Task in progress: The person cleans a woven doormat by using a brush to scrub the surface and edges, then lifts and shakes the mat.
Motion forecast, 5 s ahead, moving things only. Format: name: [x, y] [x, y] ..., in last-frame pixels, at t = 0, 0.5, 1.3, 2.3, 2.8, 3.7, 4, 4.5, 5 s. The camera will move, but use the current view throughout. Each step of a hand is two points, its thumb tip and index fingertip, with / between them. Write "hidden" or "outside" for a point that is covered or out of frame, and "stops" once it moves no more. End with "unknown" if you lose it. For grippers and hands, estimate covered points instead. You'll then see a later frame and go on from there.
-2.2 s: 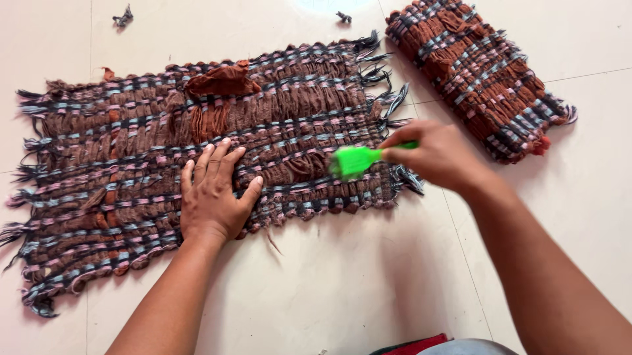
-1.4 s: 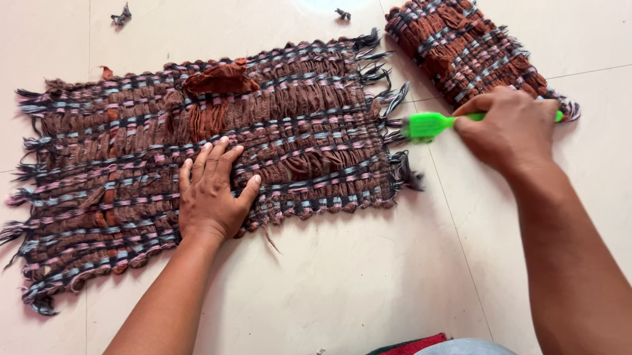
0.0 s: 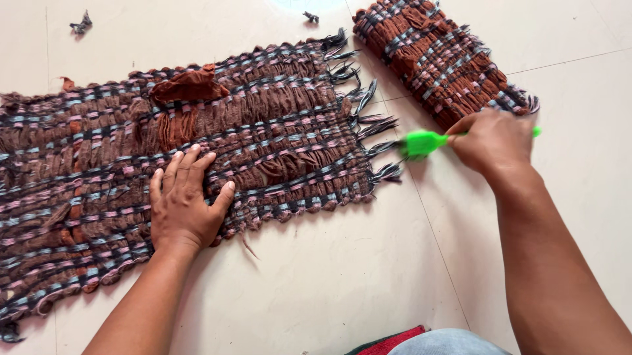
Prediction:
green plastic scrub brush: [440, 140] [362, 158] [371, 147] [372, 146] [369, 175] [344, 176] [361, 192] [360, 176] [334, 162]
left hand: [232, 186]/[211, 155] [230, 185]/[208, 155] [253, 164]/[224, 148] [299, 165]/[298, 132] [297, 165]/[297, 131] [296, 163]/[296, 129] stops
right hand: [450, 142]/[449, 139] [374, 158]/[373, 153] [383, 148]/[384, 146] [384, 147]/[379, 139] [379, 169]/[373, 168] [350, 177]/[349, 172] [368, 189]/[358, 186] [372, 174]/[367, 170] [348, 164]/[340, 159]

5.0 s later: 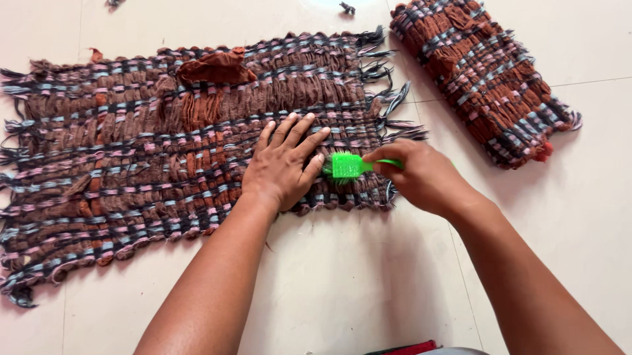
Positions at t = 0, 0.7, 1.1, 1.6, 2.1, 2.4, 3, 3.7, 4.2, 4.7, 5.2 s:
green plastic scrub brush: [362, 166] [353, 173] [352, 174] [342, 184] [353, 180] [356, 187] [332, 180] [328, 174] [322, 183] stops
left hand: [321, 158]/[325, 127] [318, 151]/[326, 127] [290, 163]/[296, 131] [290, 163]/[296, 131] [290, 164]/[296, 131] [290, 164]/[296, 131] [291, 164]/[297, 132] stops
right hand: [377, 169]/[368, 162] [368, 178]/[359, 170] [368, 174]/[356, 162] [355, 187]/[346, 181] [366, 189]/[356, 180] [369, 189]/[359, 183] [354, 194]/[336, 182] [343, 187]/[330, 172] [336, 198]/[322, 182] [339, 198]/[332, 188] [338, 199]/[321, 180]

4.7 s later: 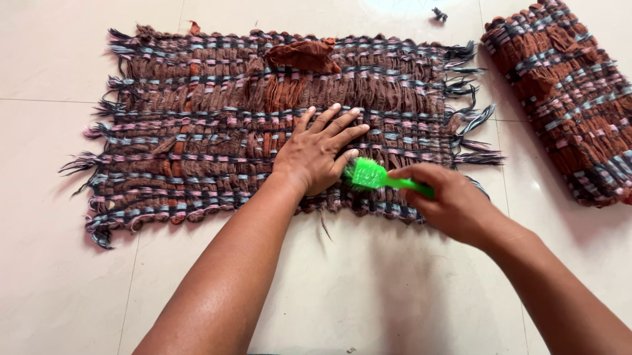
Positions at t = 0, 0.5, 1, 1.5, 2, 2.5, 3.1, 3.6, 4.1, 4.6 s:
green plastic scrub brush: [386, 178] [386, 180] [382, 174] [375, 218] [379, 218] [363, 222] [363, 236] [376, 232] [357, 159] [349, 193]
left hand: [356, 153]/[366, 124] [356, 152]/[368, 124] [350, 138]/[352, 112] [332, 144]/[342, 121] [332, 146]/[342, 121] [330, 144]/[341, 124] [328, 144]/[341, 123] [327, 143]/[340, 122] [311, 146]/[322, 117] [308, 145]/[320, 117]
right hand: [400, 196]/[393, 185] [401, 197]/[384, 176] [400, 191]/[387, 172] [396, 223]/[373, 212] [404, 223]/[384, 212] [393, 223]/[367, 212] [387, 233]/[360, 228] [402, 232]/[384, 227] [372, 172]/[364, 158] [371, 201]/[360, 196]

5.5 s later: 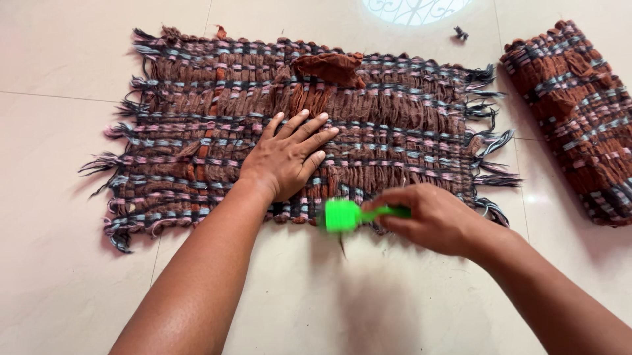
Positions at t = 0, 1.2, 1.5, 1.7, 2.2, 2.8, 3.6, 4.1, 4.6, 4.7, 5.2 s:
green plastic scrub brush: [361, 214] [352, 204] [350, 186] [345, 187] [354, 180] [341, 223] [333, 184] [354, 178] [332, 182] [324, 213] [324, 152]
left hand: [324, 155]/[336, 127] [320, 153]/[334, 128] [322, 153]/[331, 125] [315, 147]/[323, 124] [314, 149]/[323, 132] [302, 148]/[314, 122] [302, 148]/[314, 122] [303, 147]/[316, 122] [303, 147]/[317, 124] [302, 146]/[317, 122] [306, 115]/[294, 132]
right hand: [383, 224]/[372, 216] [370, 217]/[362, 208] [372, 200]/[361, 190] [355, 201]/[348, 184] [374, 201]/[368, 183] [365, 232]/[347, 221] [347, 204]/[337, 183] [367, 196]/[353, 175] [350, 208]/[338, 183] [341, 227]/[324, 210] [329, 179]/[328, 163]

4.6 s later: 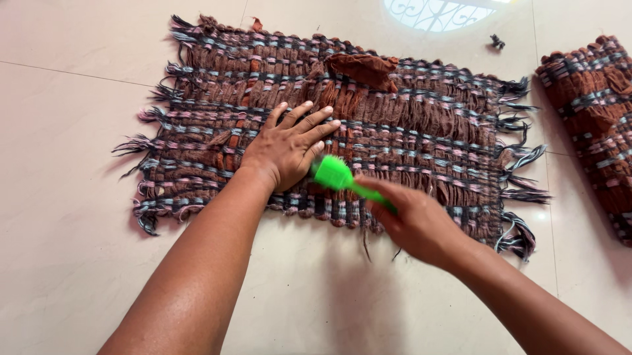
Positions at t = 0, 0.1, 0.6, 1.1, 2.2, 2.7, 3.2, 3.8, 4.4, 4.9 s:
green plastic scrub brush: [352, 182] [343, 212] [345, 151] [324, 134] [319, 209] [310, 239] [293, 225] [302, 166] [305, 161] [311, 161]
left hand: [324, 146]/[337, 123] [323, 144]/[338, 121] [330, 113]/[316, 130] [317, 140]/[310, 151] [316, 209]/[307, 206] [305, 237]/[292, 234] [288, 226]/[282, 224] [297, 169]/[288, 169] [301, 165]/[293, 167] [308, 165]/[302, 164]
right hand: [369, 209]/[356, 183] [360, 228]/[342, 209] [349, 179]/[348, 162] [371, 143]/[381, 107] [373, 139]/[384, 104] [373, 140]/[382, 105] [374, 140]/[383, 107] [335, 146]/[328, 112] stops

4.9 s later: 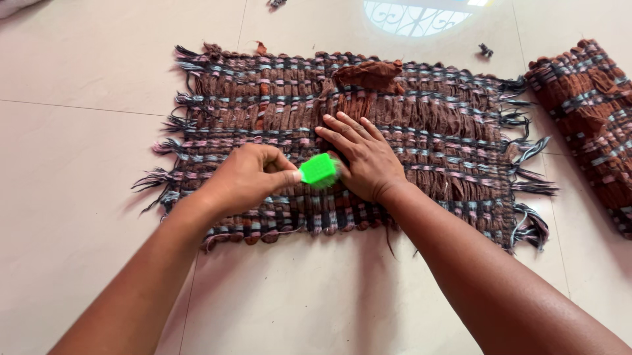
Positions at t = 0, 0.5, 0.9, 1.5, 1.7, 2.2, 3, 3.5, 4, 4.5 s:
green plastic scrub brush: [303, 174] [285, 181] [268, 253] [300, 222] [291, 179] [273, 175] [272, 248] [263, 243] [251, 249] [266, 229]
left hand: [300, 178]/[294, 177] [274, 185]/[273, 189] [265, 250]/[259, 254] [291, 222]/[287, 224] [293, 181]/[288, 185] [267, 176]/[264, 180] [267, 247]/[265, 248] [258, 242]/[253, 246] [244, 248]/[241, 251] [258, 230]/[256, 233]

